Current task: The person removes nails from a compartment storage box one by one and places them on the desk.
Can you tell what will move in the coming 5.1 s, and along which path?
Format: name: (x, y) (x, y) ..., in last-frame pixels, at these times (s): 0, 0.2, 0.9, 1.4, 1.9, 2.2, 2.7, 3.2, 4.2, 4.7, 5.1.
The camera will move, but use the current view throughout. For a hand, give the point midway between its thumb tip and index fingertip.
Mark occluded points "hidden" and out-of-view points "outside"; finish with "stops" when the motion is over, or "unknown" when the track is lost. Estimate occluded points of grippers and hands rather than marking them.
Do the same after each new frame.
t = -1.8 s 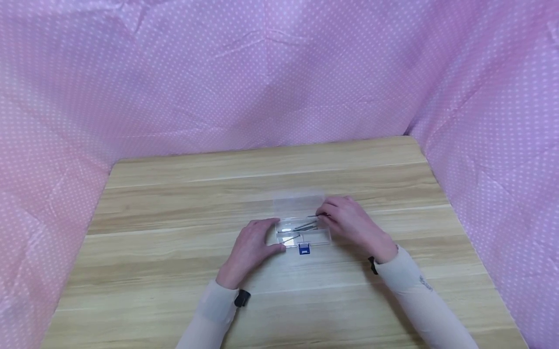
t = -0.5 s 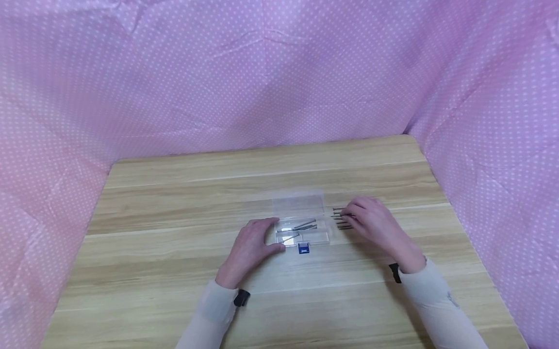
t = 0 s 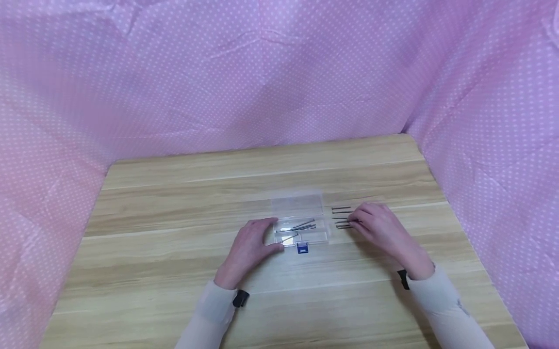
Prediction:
right hand: (350, 225) (351, 227) (349, 231) (349, 232) (349, 232) (348, 231) (349, 232) (344, 226) (317, 225) (306, 227) (302, 228)

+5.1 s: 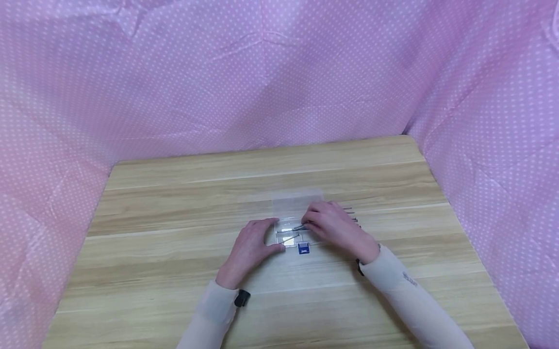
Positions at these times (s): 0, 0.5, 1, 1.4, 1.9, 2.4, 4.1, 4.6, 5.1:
dark metal nail: (292, 231) (292, 231) (293, 230) (294, 229) (297, 228) (302, 223) (321, 219) (330, 220) (338, 224)
right hand: (303, 228) (301, 229) (300, 231) (299, 230) (300, 229) (302, 226) (324, 223) (333, 223) (340, 226)

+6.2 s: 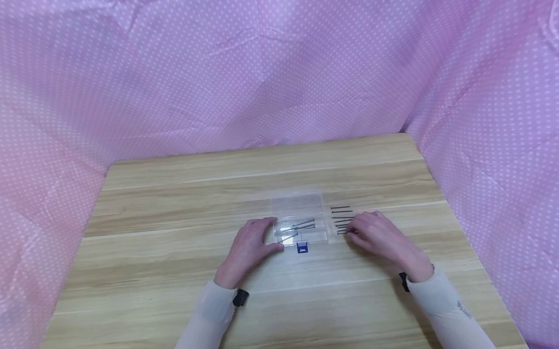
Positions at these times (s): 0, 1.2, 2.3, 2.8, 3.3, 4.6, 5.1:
right hand: (348, 236) (347, 235) (338, 232) (323, 230) (311, 226) (305, 229) (306, 229)

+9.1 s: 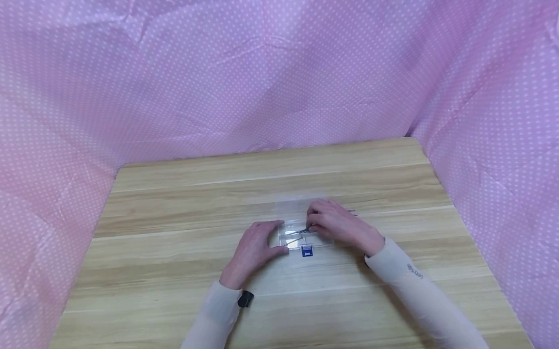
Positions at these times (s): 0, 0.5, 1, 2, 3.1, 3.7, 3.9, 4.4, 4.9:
dark metal nail: (307, 229) (309, 227) (313, 226) (332, 226) (350, 235) (352, 240) stops
right hand: (308, 230) (310, 229) (315, 228) (334, 229) (349, 239) (354, 244) stops

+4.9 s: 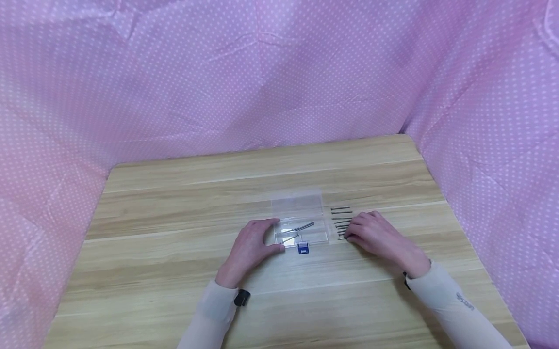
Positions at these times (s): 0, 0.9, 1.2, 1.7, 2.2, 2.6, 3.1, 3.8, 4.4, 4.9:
right hand: (347, 242) (352, 231) (350, 228) (337, 226) (320, 225) (311, 226) (308, 227) stops

